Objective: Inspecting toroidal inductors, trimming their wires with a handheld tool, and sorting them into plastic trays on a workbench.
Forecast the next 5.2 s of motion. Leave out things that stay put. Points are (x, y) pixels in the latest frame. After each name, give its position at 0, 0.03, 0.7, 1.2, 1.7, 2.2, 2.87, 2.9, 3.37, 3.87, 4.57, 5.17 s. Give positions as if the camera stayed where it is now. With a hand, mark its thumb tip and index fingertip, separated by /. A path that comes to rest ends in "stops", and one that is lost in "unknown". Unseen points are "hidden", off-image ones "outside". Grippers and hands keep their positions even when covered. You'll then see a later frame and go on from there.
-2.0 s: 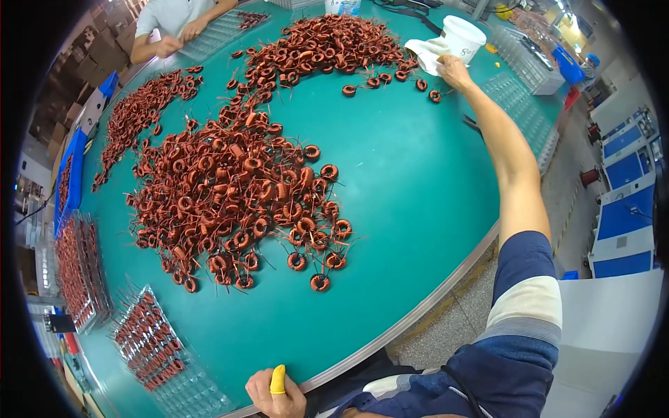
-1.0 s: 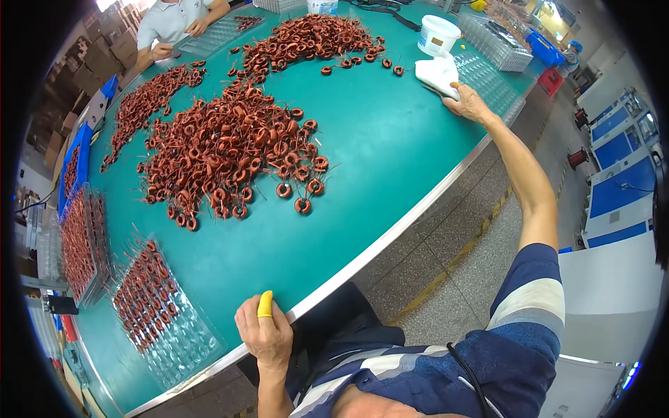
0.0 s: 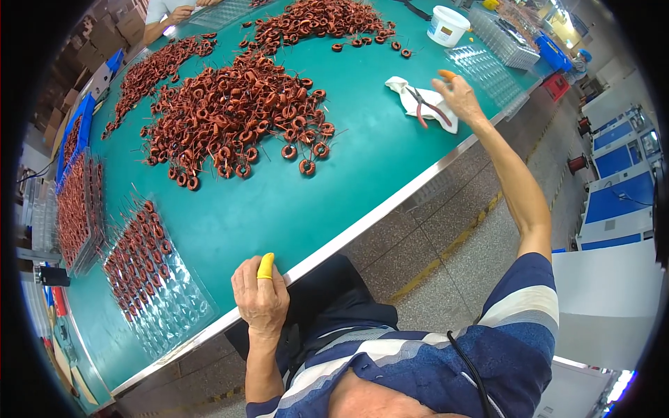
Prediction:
copper toroidal inductor: (307, 167) (307, 167) (307, 167) (295, 149) (257, 204) (218, 272) (243, 284) (244, 285) (233, 286) (219, 304) (241, 316) (221, 335)
right hand: (433, 81)/(440, 74) (426, 89)/(431, 79) (440, 78)/(435, 74) (315, 163)/(310, 157) (314, 180)/(303, 169) (222, 252)/(201, 243) (246, 237)/(243, 237) (247, 236)/(242, 237) (258, 241)/(257, 243) (241, 275)/(239, 269) (241, 273)/(246, 279) (236, 298)/(233, 286)

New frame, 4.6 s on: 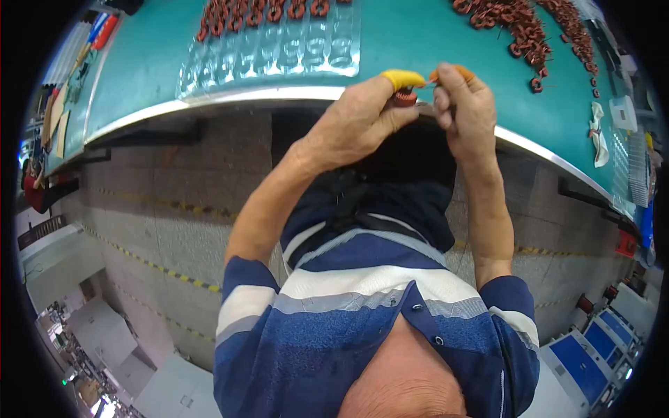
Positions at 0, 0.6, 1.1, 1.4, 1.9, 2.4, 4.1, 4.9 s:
copper toroidal inductor: (405, 97) (382, 88) (396, 100) (392, 113) (399, 98) (396, 96) (347, 8) (346, 9)
copper toroidal inductor: hidden hidden hidden hidden hidden hidden (537, 49) (458, 4)
left hand: (411, 106)/(414, 89) (391, 88)/(401, 86) (401, 113)/(403, 85) (394, 135)/(402, 98) (400, 104)/(407, 80) (406, 93)/(418, 88) (350, 1)/outside outside/(455, 1)
right hand: (444, 67)/(432, 78) (447, 73)/(438, 66) (425, 88)/(412, 100) (417, 94)/(408, 109) (431, 90)/(420, 100) (423, 91)/(422, 81) (555, 50)/(554, 44) (468, 10)/outside

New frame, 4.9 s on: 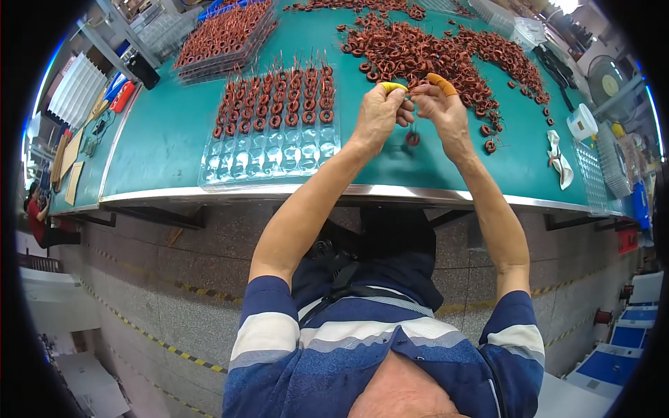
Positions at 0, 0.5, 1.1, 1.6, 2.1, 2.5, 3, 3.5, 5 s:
copper toroidal inductor: (410, 94) (396, 114) (413, 123) (399, 124) (393, 127) (379, 129) (359, 133) (381, 156) (378, 152)
copper toroidal inductor: (412, 138) (408, 152) stops
left hand: (402, 87)/(408, 91) (395, 99)/(402, 110) (414, 135)/(416, 117) (404, 129)/(403, 124) (394, 132)/(392, 126) (378, 130)/(380, 116) (370, 140)/(366, 124) (379, 140)/(379, 164) (383, 156)/(380, 142)
right hand: (417, 98)/(424, 79) (404, 117)/(408, 97) (423, 110)/(413, 111) (431, 115)/(423, 118) (424, 120)/(414, 122) (415, 127)/(402, 123) (399, 127)/(387, 137) (410, 128)/(404, 130) (393, 150)/(387, 153)

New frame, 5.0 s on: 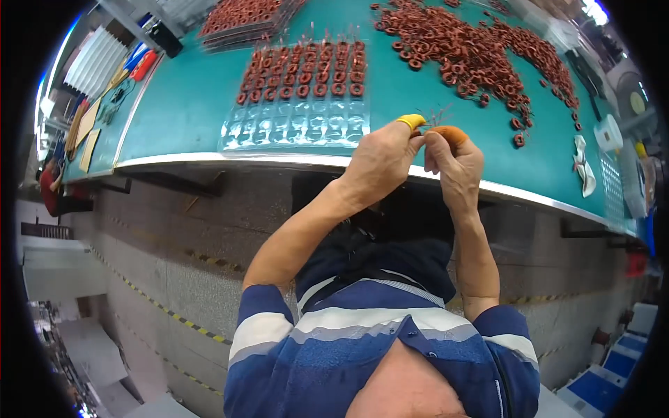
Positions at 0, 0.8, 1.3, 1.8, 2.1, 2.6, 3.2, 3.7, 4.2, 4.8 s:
copper toroidal inductor: (415, 135) (406, 147) (406, 150) (324, 131) (295, 111) (362, 106) stops
copper toroidal inductor: (443, 141) (443, 141) (442, 139) (441, 138) (439, 136) (450, 138) (406, 135) (414, 159) (438, 150) (394, 145)
left hand: (420, 140)/(418, 125) (417, 168)/(413, 142) (412, 151)/(415, 129) (338, 129)/(337, 111) (302, 98)/(305, 96) (365, 98)/(362, 94) (401, 127)/(412, 124) (415, 147)/(425, 152) (430, 162)/(438, 147) (403, 153)/(408, 142)
right hand: (431, 134)/(424, 137) (429, 143)/(424, 153) (429, 139)/(423, 121) (432, 135)/(442, 114) (436, 143)/(436, 128) (442, 141)/(446, 129) (419, 144)/(422, 126) (437, 146)/(436, 141) (448, 136)/(442, 130) (441, 138)/(429, 140)

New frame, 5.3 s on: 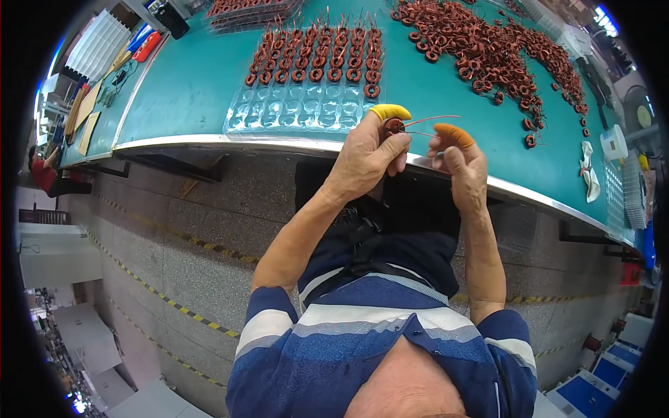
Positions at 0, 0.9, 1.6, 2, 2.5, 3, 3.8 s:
copper toroidal inductor: (394, 127) (403, 145) (394, 136) (408, 150) (414, 154) (418, 157) (315, 117)
copper toroidal inductor: (530, 140) (530, 140) (530, 140) (530, 140) (530, 140) (530, 140) (530, 125)
left hand: (410, 137)/(409, 121) (414, 144)/(414, 149) (404, 137)/(408, 134) (416, 168)/(412, 146) (424, 171)/(418, 148) (424, 156)/(433, 152) (327, 112)/(334, 106)
right hand: (447, 143)/(436, 126) (446, 141)/(435, 143) (464, 138)/(454, 135) (435, 142)/(425, 154) (439, 160)/(438, 163) (438, 153)/(441, 132) (526, 131)/(535, 123)

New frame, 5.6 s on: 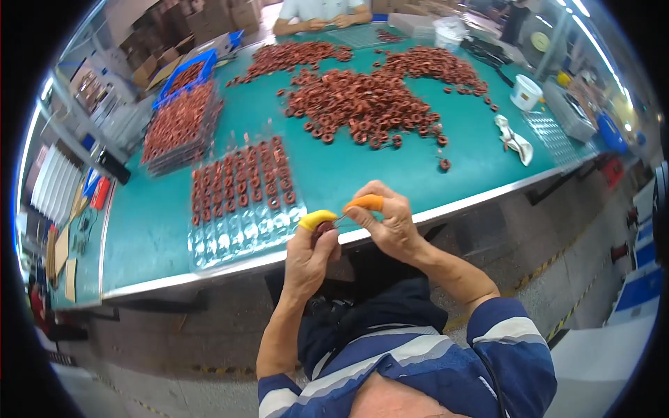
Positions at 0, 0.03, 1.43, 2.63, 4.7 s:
copper toroidal inductor: (324, 230) (326, 230) (340, 243) hidden (310, 261)
left hand: (336, 228)/(336, 215) (334, 228)/(334, 216) (336, 240)/(346, 234) (346, 251)/(339, 244) (313, 250)/(328, 246)
right hand: (351, 216)/(353, 212) (349, 214)/(351, 210) (351, 219)/(346, 218) (353, 223)/(351, 228) (343, 215)/(331, 224)

